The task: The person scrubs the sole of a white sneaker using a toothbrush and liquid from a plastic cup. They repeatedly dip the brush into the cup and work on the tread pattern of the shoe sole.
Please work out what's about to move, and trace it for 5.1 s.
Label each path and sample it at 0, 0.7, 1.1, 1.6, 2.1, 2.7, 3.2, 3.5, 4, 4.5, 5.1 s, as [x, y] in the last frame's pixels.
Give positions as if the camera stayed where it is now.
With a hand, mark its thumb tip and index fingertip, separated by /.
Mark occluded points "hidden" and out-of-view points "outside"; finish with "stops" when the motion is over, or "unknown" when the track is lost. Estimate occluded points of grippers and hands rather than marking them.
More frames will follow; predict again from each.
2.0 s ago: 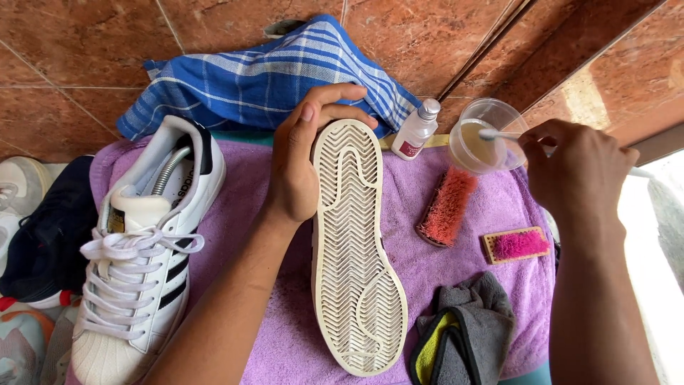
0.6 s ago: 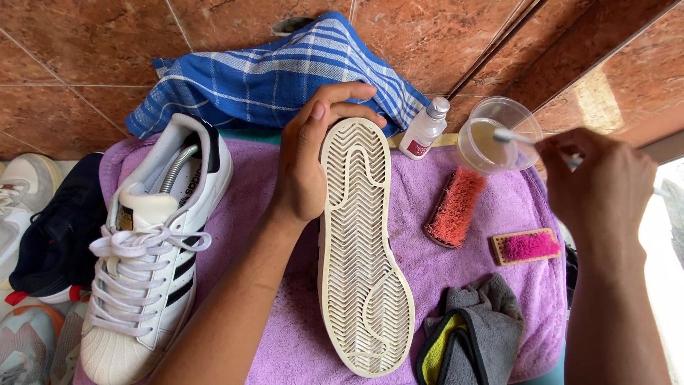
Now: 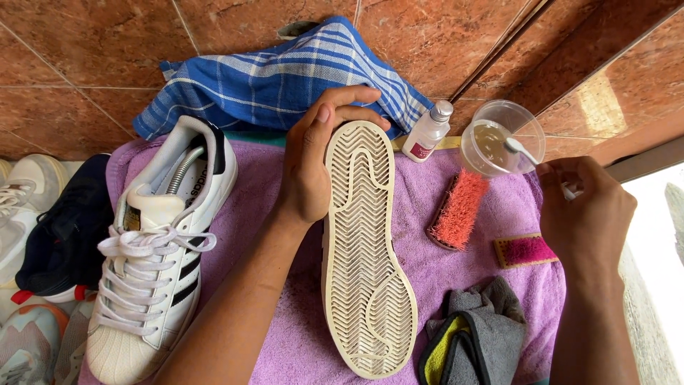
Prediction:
white toothbrush: [547, 173] [436, 157] [421, 152] [436, 144] [437, 143] [443, 149] [450, 154] [439, 146] [446, 138] [423, 151] [442, 136]
right hand: [542, 167]/[548, 171] [412, 160]/[401, 154] [376, 168]/[396, 157] [383, 151]/[397, 160] [368, 171]/[400, 161] [374, 183]/[409, 164] [380, 182]/[414, 168] [364, 173]/[404, 163] [379, 172]/[414, 152] [366, 192]/[399, 171] [390, 174]/[433, 141]

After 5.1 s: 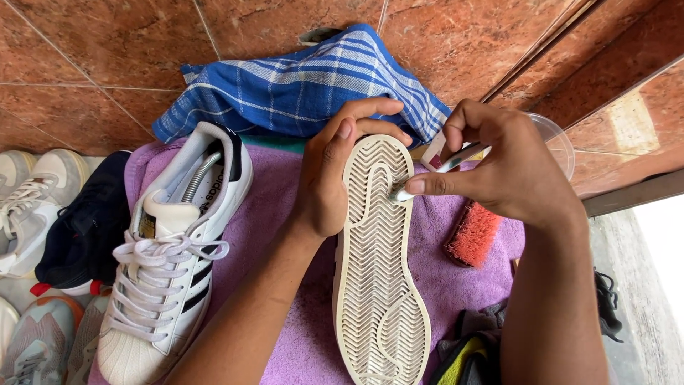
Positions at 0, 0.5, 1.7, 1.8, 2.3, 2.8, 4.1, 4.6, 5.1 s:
white toothbrush: [466, 153] [466, 150] [449, 154] [447, 156] [466, 140] [473, 152] [468, 161] [476, 145] [474, 164]
left hand: [346, 121]/[397, 109] [343, 121]/[394, 107] [343, 122]/[397, 109] [345, 121]/[398, 108] [345, 120]/[397, 105] [344, 122]/[402, 122] [349, 122]/[396, 106] stops
right hand: [409, 189]/[457, 157] [405, 184]/[466, 150] [377, 191]/[446, 157] [379, 196]/[450, 160] [395, 149]/[465, 143] [398, 164]/[479, 165] [395, 183]/[476, 177] [401, 163]/[469, 155] [393, 192]/[470, 183]

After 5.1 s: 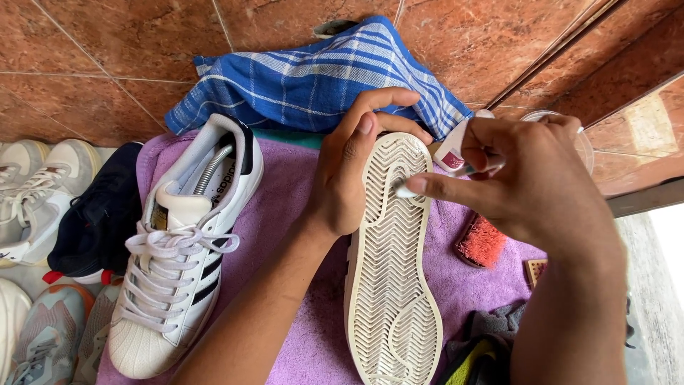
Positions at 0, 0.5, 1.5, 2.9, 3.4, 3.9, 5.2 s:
white toothbrush: [492, 161] [502, 162] [480, 154] [459, 158] [457, 171] [463, 151] [479, 158]
left hand: [366, 115]/[413, 101] [369, 118]/[415, 102] [364, 116]/[411, 100] [325, 93]/[400, 85] [318, 93]/[382, 75] [322, 97]/[385, 78] [325, 99]/[383, 76]
right hand: [406, 189]/[486, 181] [421, 189]/[505, 178] [405, 191]/[487, 159] [378, 207]/[428, 178] [385, 222]/[428, 191] [376, 190]/[431, 164] [396, 194]/[444, 177]

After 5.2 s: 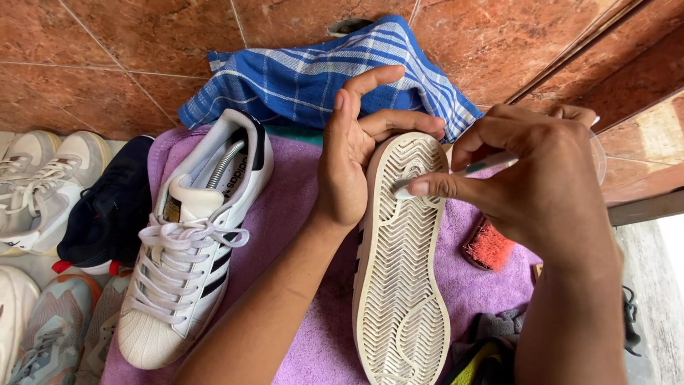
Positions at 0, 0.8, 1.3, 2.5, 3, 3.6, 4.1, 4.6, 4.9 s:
white toothbrush: [494, 159] [489, 162] [487, 155] [473, 170] [462, 182] [459, 176] [467, 171] [462, 182] [492, 157]
right hand: [408, 194]/[458, 178] [406, 189]/[448, 180] [403, 178]/[450, 164] [397, 211]/[444, 190] [393, 236]/[433, 206] [388, 226]/[427, 201] [385, 222]/[428, 191] [394, 234]/[430, 205] [406, 196]/[456, 177]

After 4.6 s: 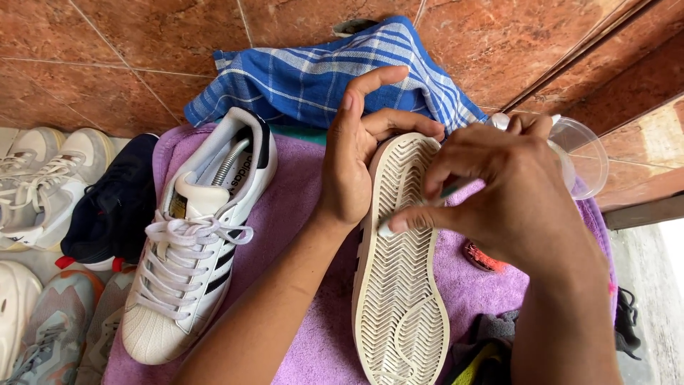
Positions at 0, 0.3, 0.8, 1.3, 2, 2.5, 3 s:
white toothbrush: [463, 182] [493, 157] [478, 169] [511, 142] [502, 142] [508, 137] [485, 146]
right hand: [395, 233]/[431, 204] [408, 195]/[457, 176] [405, 218]/[447, 191] [426, 161]/[475, 150] [415, 161]/[465, 150] [424, 132]/[476, 138] [396, 154]/[446, 150]

